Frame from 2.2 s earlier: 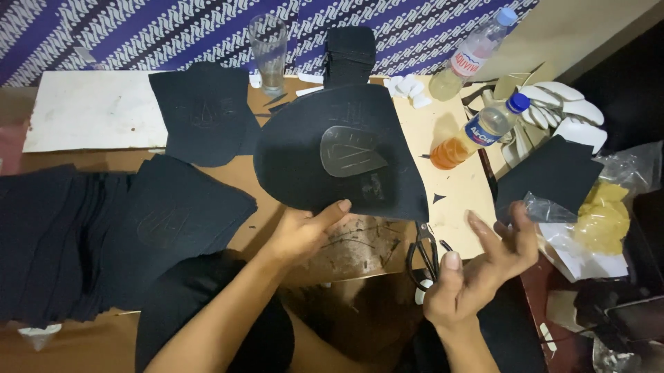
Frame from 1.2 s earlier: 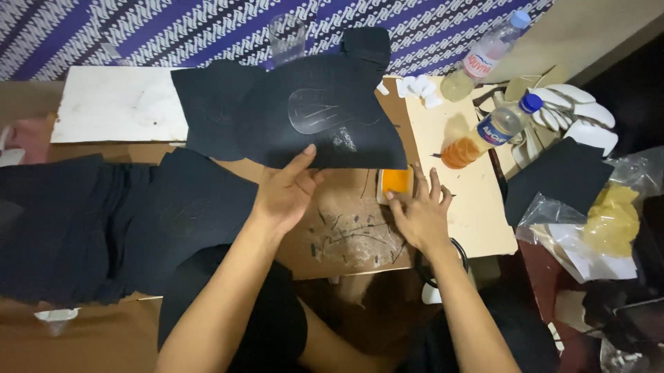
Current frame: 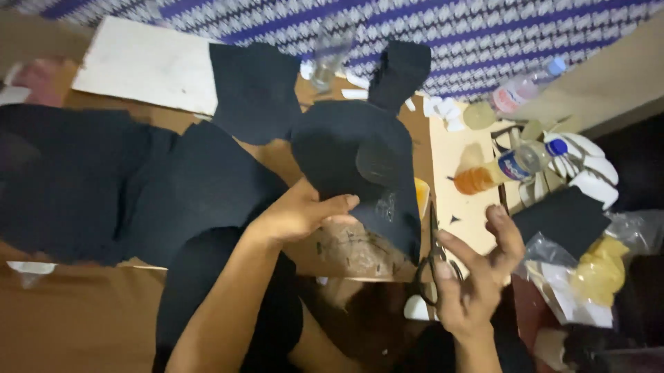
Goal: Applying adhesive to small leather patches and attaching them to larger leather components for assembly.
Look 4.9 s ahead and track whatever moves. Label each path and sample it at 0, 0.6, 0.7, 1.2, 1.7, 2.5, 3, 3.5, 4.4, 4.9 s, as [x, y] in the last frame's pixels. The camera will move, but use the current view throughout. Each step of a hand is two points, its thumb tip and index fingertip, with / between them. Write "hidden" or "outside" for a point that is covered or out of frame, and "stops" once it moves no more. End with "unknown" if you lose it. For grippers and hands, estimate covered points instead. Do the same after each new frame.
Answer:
black rounded leather panel with embossed logo: [360, 166] [374, 185] [374, 185] [374, 184] [374, 183] [370, 167] [369, 160] stops
left hand: [349, 202]/[359, 175] [364, 226]/[376, 203] [365, 226]/[376, 203] [365, 226]/[375, 201] [366, 227]/[375, 201] [370, 219]/[381, 198] [371, 215]/[381, 195] [372, 219]/[378, 212] [369, 215]/[375, 194] [370, 211]/[380, 190]
right hand: [436, 263]/[437, 237] [402, 251]/[392, 226] [401, 250]/[390, 225] [397, 249]/[394, 222] [400, 249]/[393, 222] [392, 260]/[399, 214] [382, 257]/[391, 210] [389, 249]/[398, 202] [385, 250]/[397, 203] [384, 242]/[396, 201]

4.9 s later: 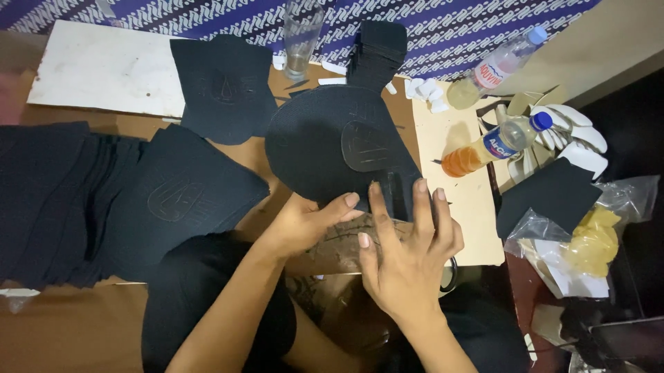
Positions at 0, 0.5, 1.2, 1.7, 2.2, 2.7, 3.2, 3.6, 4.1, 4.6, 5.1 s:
black rounded leather panel with embossed logo: [342, 147] [345, 151] [341, 150] [331, 139] [306, 133] [317, 138] [329, 138] [345, 159] [353, 167] stops
left hand: [349, 201]/[358, 179] [350, 207]/[357, 186] [348, 204]/[354, 180] [332, 188]/[338, 190] [299, 152]/[317, 148] [319, 158]/[325, 145] [323, 173]/[322, 143] [344, 195]/[356, 181] [351, 207]/[363, 187] stops
right hand: [365, 232]/[374, 189] [374, 231]/[378, 186] [374, 239]/[373, 205] [510, 218]/[569, 208] [392, 203]/[394, 188] [399, 213]/[399, 209] [404, 221]/[413, 230] [389, 249]/[391, 218] [383, 236]/[379, 211] [384, 238]/[378, 214] [383, 241]/[378, 218]

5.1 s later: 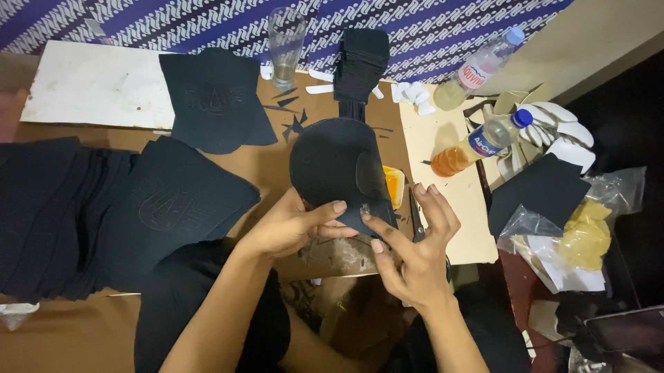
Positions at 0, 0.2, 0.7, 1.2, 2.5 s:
black rounded leather panel with embossed logo: [339, 172] [339, 172] [336, 154] [337, 157] [289, 158]
left hand: [339, 209]/[352, 194] [339, 208]/[350, 188] [337, 202]/[348, 182] [341, 205]/[357, 183] [312, 197]/[326, 179]
right hand: [374, 241]/[368, 218] [376, 248]/[370, 229] [391, 268]/[429, 226] [372, 248]/[404, 194] [443, 217]/[518, 192]

